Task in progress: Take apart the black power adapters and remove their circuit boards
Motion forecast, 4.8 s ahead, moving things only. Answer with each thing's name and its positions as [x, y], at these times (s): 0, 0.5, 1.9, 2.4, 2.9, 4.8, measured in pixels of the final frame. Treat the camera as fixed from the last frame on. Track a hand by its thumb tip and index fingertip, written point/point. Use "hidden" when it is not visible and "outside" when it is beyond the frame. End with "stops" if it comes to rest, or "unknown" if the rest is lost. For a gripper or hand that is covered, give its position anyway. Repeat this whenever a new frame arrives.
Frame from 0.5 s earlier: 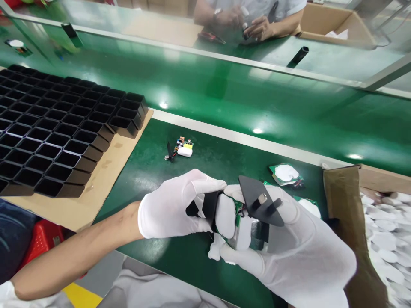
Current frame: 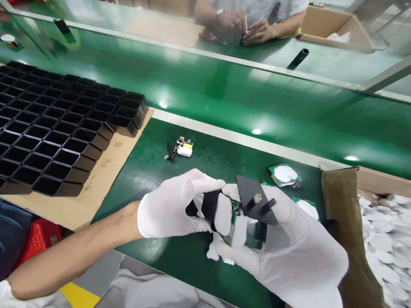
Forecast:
black power adapter: [225, 212] [221, 208] [233, 218] [228, 212] [224, 210] [221, 206]
left hand: [212, 221]/[224, 186] [212, 220]/[224, 184] [211, 216]/[221, 187] [208, 216]/[220, 186] [209, 217]/[219, 184] [221, 228]/[227, 187]
right hand: [209, 236]/[230, 197] [204, 230]/[221, 193] [223, 253]/[245, 223] unknown

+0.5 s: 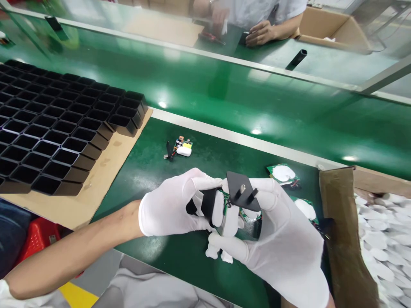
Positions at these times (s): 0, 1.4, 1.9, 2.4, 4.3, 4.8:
black power adapter: [220, 207] [232, 216] [227, 211] [223, 209] [220, 204] [211, 186]
left hand: [211, 218]/[223, 183] [210, 214]/[220, 186] [208, 215]/[219, 184] [208, 216]/[218, 183] [220, 227]/[226, 185] [216, 205]/[206, 172]
right hand: [204, 228]/[220, 192] [222, 251]/[243, 221] unknown

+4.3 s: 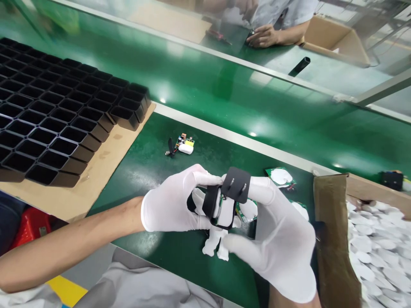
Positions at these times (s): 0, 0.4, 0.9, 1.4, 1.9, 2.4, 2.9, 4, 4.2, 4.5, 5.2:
black power adapter: [223, 204] [215, 185] [192, 232] [92, 306] [142, 206] [147, 205] [145, 203] [173, 207] [143, 219] [141, 215] [145, 214]
left hand: [220, 225]/[229, 185] [217, 204]/[210, 171] [201, 262]/[160, 248] unknown
right hand: [218, 215]/[229, 188] [214, 197]/[223, 179] [227, 236]/[215, 190] [133, 265]/[101, 229] [143, 219]/[139, 199] [150, 219]/[145, 201] [150, 219]/[146, 200] [157, 225]/[164, 199] unknown

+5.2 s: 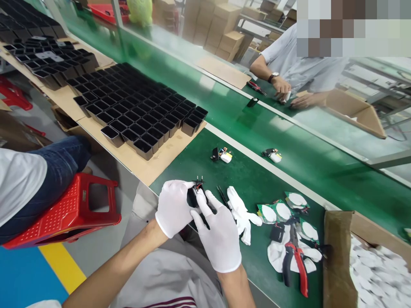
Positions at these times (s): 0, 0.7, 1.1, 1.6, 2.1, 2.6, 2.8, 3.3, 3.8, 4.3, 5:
black power adapter: [195, 195] [195, 198] [197, 199] [197, 198] [195, 207] [202, 202] [200, 201] [200, 201] [203, 200] [201, 202] [203, 204]
left hand: [195, 197]/[194, 188] [194, 197]/[195, 193] [201, 198]/[195, 197] [200, 200]/[196, 199] [194, 221]/[200, 201] [206, 202]/[198, 191] [200, 198]/[197, 190] [199, 197]/[197, 190] [199, 199]/[199, 195] [202, 201]/[198, 190] [196, 213]/[197, 191]
right hand: [197, 207]/[197, 188] [199, 206]/[203, 192] [201, 205]/[205, 191] [201, 204]/[201, 187] [205, 202]/[201, 185] [205, 196]/[211, 193] [204, 198]/[204, 195] [202, 199]/[201, 201] [205, 200]/[203, 198] [206, 201]/[203, 198] [207, 208]/[211, 200]

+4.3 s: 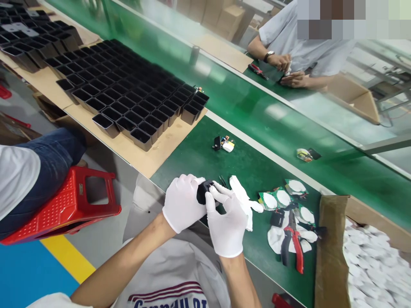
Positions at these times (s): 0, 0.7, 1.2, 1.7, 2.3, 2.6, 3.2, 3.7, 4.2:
black power adapter: [205, 192] [208, 195] [228, 198] [210, 190] [204, 189] [204, 190] [205, 188] [203, 191] [200, 187]
left hand: [205, 192]/[202, 181] [200, 203]/[201, 183] [205, 173]/[202, 161] [192, 173]/[199, 168] [206, 198]/[213, 183] [205, 197]/[213, 182] [202, 195]/[212, 178] [186, 160]/[189, 153] [200, 186]/[207, 179]
right hand: [212, 192]/[208, 189] [213, 199]/[216, 191] [214, 205]/[212, 186] [212, 193]/[210, 188] [207, 196]/[208, 188] [209, 198]/[209, 186] [207, 193]/[205, 186] stops

